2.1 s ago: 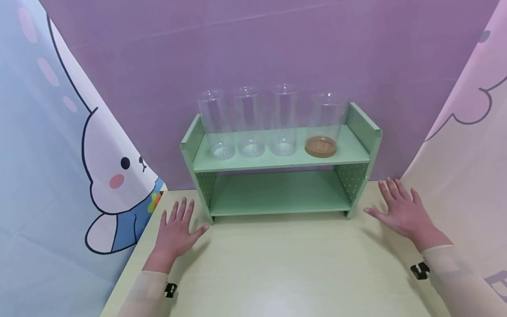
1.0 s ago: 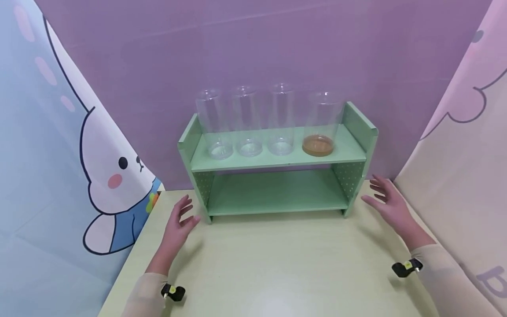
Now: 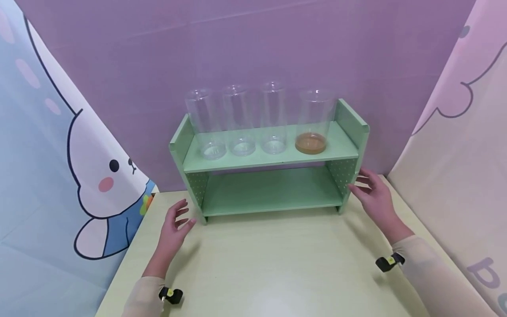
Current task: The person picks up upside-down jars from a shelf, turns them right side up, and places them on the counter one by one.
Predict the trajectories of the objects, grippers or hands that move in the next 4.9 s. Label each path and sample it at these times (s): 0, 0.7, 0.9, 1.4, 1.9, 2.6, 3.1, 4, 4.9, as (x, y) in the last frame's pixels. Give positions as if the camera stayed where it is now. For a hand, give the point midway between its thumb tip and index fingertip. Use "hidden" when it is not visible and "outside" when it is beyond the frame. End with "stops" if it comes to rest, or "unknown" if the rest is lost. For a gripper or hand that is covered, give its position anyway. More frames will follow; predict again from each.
clear plastic jar with clear lid: (206, 124) (206, 124) (206, 124) (206, 124) (206, 124) (210, 130) (237, 162) (282, 219) (283, 222)
left hand: (188, 209) (189, 198) (194, 187) (206, 142) (202, 129) (204, 133) (230, 168) (274, 223) (275, 225)
right hand: (352, 177) (352, 176) (353, 175) (351, 175) (351, 175) (352, 175) (351, 176) (350, 174) (296, 197)

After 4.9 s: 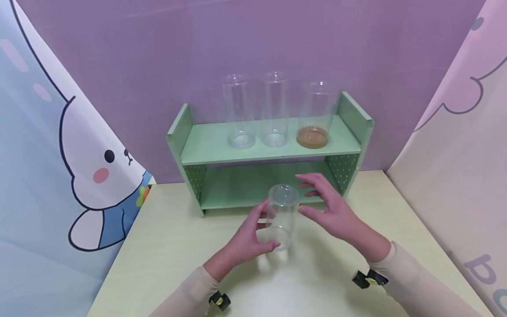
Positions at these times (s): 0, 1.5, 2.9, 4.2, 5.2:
clear plastic jar with clear lid: (282, 217) (289, 207) (277, 206) (271, 216) (240, 217)
left hand: (274, 221) (266, 220) (246, 193) (266, 189) (242, 198)
right hand: (297, 193) (309, 191) (299, 215) (280, 232) (286, 227)

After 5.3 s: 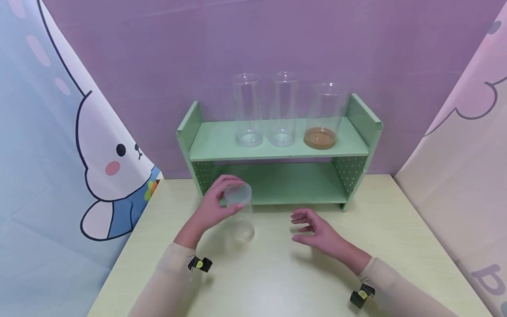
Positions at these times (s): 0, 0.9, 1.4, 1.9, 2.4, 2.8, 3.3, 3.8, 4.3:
clear plastic jar with clear lid: (241, 212) (220, 208) stops
left hand: (243, 195) (219, 193) (218, 196) (221, 197) (219, 193) (224, 175) (240, 131) (242, 118) (247, 121)

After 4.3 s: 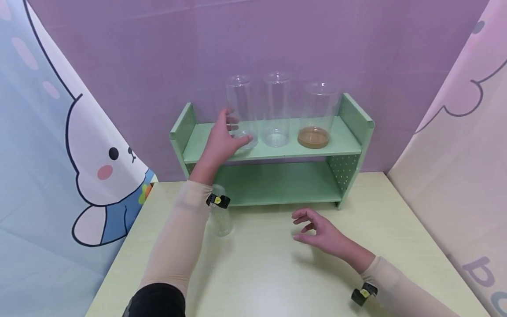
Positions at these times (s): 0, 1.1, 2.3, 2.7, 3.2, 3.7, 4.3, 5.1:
clear plastic jar with clear lid: (242, 113) (262, 171) (274, 209) (277, 215) (280, 211) (287, 208) (287, 208) (283, 206)
left hand: (241, 122) (262, 184) (272, 219) (275, 222) (275, 223) (266, 216) (260, 206) (261, 190)
right hand: (292, 228) (293, 226) (293, 204) (280, 196) (284, 194) (310, 193) (314, 209) (303, 223)

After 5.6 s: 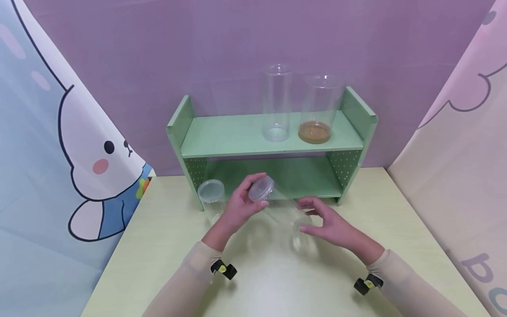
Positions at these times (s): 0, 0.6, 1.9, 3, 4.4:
clear plastic jar with clear lid: (281, 210) (286, 216) (286, 214) (271, 207) (247, 205)
left hand: (265, 189) (278, 196) (263, 202) (245, 229) (238, 234)
right hand: (298, 216) (287, 210) (288, 211) (272, 202) (247, 207)

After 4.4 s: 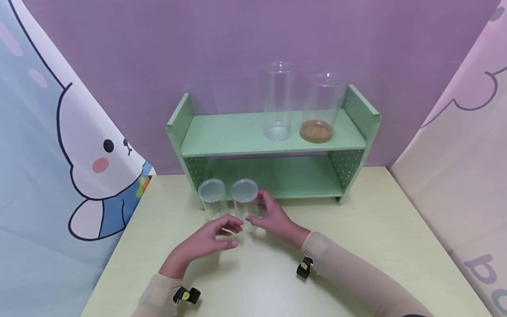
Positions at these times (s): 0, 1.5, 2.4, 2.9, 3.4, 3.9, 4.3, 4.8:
clear plastic jar with clear lid: (279, 101) (279, 101) (279, 101) (279, 101) (279, 101) (279, 101) (278, 105) (284, 127)
left hand: (238, 234) (250, 239) (255, 241) (267, 229) (273, 133) (274, 108) (278, 111) (285, 138)
right hand: (247, 206) (316, 194) (360, 159) stops

